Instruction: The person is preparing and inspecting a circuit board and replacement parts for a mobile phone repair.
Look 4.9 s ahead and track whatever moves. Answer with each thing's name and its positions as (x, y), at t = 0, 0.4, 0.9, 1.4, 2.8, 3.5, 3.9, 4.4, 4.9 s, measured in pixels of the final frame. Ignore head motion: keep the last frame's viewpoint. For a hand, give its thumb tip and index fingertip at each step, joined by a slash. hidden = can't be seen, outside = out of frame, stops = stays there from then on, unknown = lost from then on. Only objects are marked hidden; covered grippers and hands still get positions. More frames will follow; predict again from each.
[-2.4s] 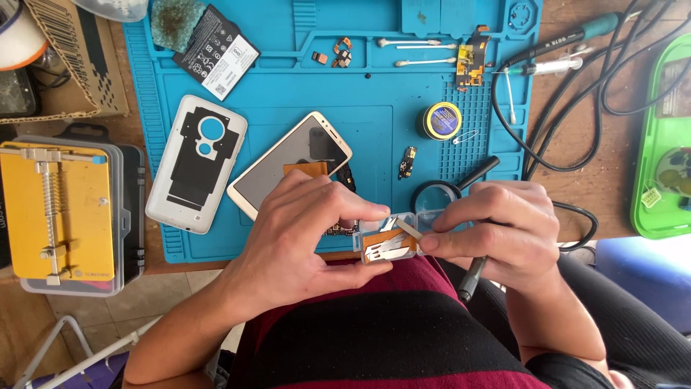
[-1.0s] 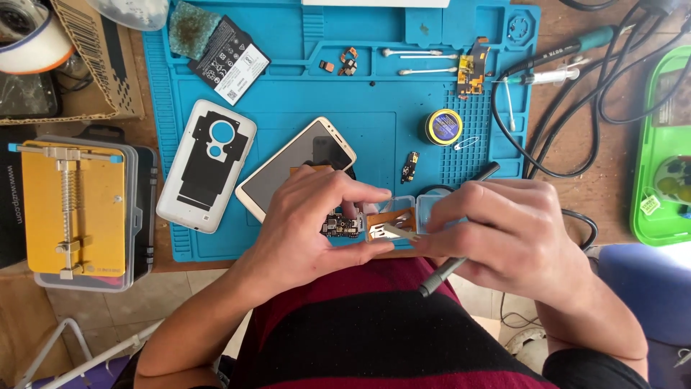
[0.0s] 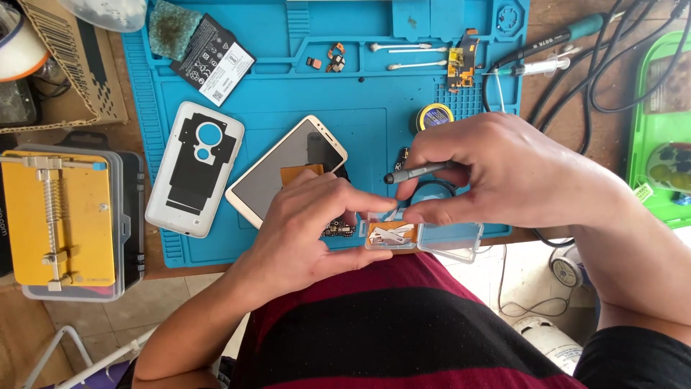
small clear plastic blade box: (393, 232) (394, 231) (392, 227) (388, 217) (385, 206) (368, 203) (264, 177) (248, 161) (269, 173)
gray metal craft knife handle: (423, 170) (418, 168) (449, 165) (444, 195) (441, 249) (489, 229) (438, 118) (366, 202) (325, 195)
pointed craft knife blade: (393, 213) (392, 211) (413, 204) hidden hidden hidden (393, 132) (377, 120) (377, 120)
brown rectangular paper slip: (301, 173) (301, 173) (301, 173) (301, 173) (301, 173) (301, 173) (301, 173) (301, 173) (321, 169)
left hand: (392, 257)/(385, 208) (393, 253)/(387, 204) (389, 249)/(385, 200) (385, 244)/(379, 185) (385, 233)/(375, 181) (366, 231)/(349, 175) (275, 202)/(224, 148) (262, 189)/(208, 140) (281, 199)/(235, 151)
right hand: (409, 221)/(420, 196) (406, 213)/(420, 208) (432, 198)/(471, 190) (420, 213)/(430, 204) (437, 234)/(410, 227) (449, 213)/(443, 211) (416, 133)/(432, 133) (347, 211)/(355, 190) (331, 175)/(322, 176)

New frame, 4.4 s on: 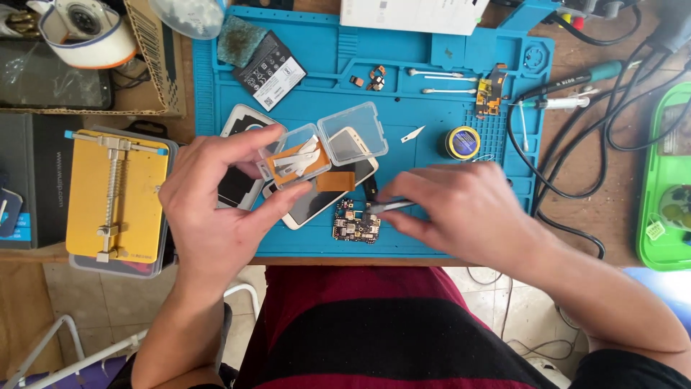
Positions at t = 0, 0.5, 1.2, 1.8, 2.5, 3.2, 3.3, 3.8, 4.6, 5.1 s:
small clear plastic blade box: (302, 156) (321, 167) (362, 171) (380, 186) (387, 192) (393, 198) (393, 196) (394, 200) (406, 212) (426, 226)
gray metal craft knife handle: (397, 205) (357, 199) (473, 187) (427, 180) (437, 243) (434, 257) (454, 268) (463, 261) (455, 265) (464, 289)
brown rectangular paper slip: (336, 182) (359, 176) (404, 166) (380, 187) (386, 195) (393, 200) (392, 199) (392, 203) (404, 216) (421, 229)
left hand: (309, 182)/(272, 133) (326, 193)/(294, 145) (371, 190)/(342, 149) (385, 213)/(366, 161) (391, 220)/(374, 168) (393, 225)/(381, 172) (391, 225)/(380, 173) (394, 229)/(382, 174) (409, 237)/(400, 184) (416, 257)/(410, 199)
right hand: (380, 212)/(388, 194) (363, 181)/(356, 180) (425, 191)/(435, 192) (421, 189)/(422, 175) (407, 218)/(401, 195) (406, 197)/(395, 209) (408, 224)/(406, 206) (417, 225)/(414, 206) (423, 229)/(420, 205) (430, 221)/(435, 222)

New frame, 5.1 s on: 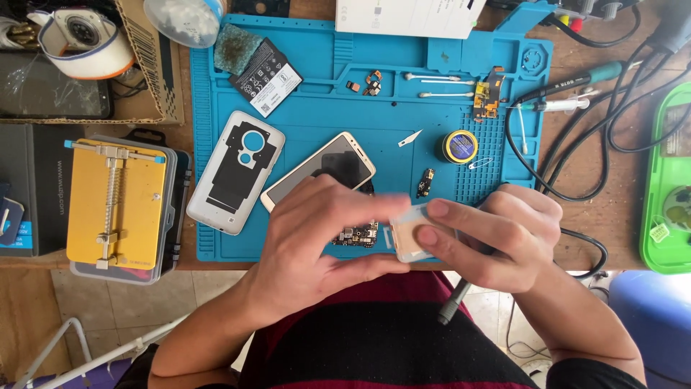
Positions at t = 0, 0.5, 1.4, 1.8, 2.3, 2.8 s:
small clear plastic blade box: (419, 233) (407, 262) (343, 214) (345, 69) (331, 66) (331, 66)
gray metal craft knife handle: (458, 296) (449, 322) (378, 252) (361, 96) (422, 128) (527, 184)
brown rectangular paper slip: (415, 237) (405, 266) (341, 219) (342, 73) (330, 68) (330, 68)
left hand: (409, 264)/(402, 207) (392, 276)/(387, 260) (324, 213)/(327, 217) (314, 203)/(309, 164) (369, 214)/(373, 194) (409, 162)/(411, 142)
right hand: (425, 228)/(429, 229) (415, 253)/(415, 255) (347, 230)/(362, 213) (350, 102)/(362, 73) (385, 144)/(410, 74) (527, 186)/(521, 181)

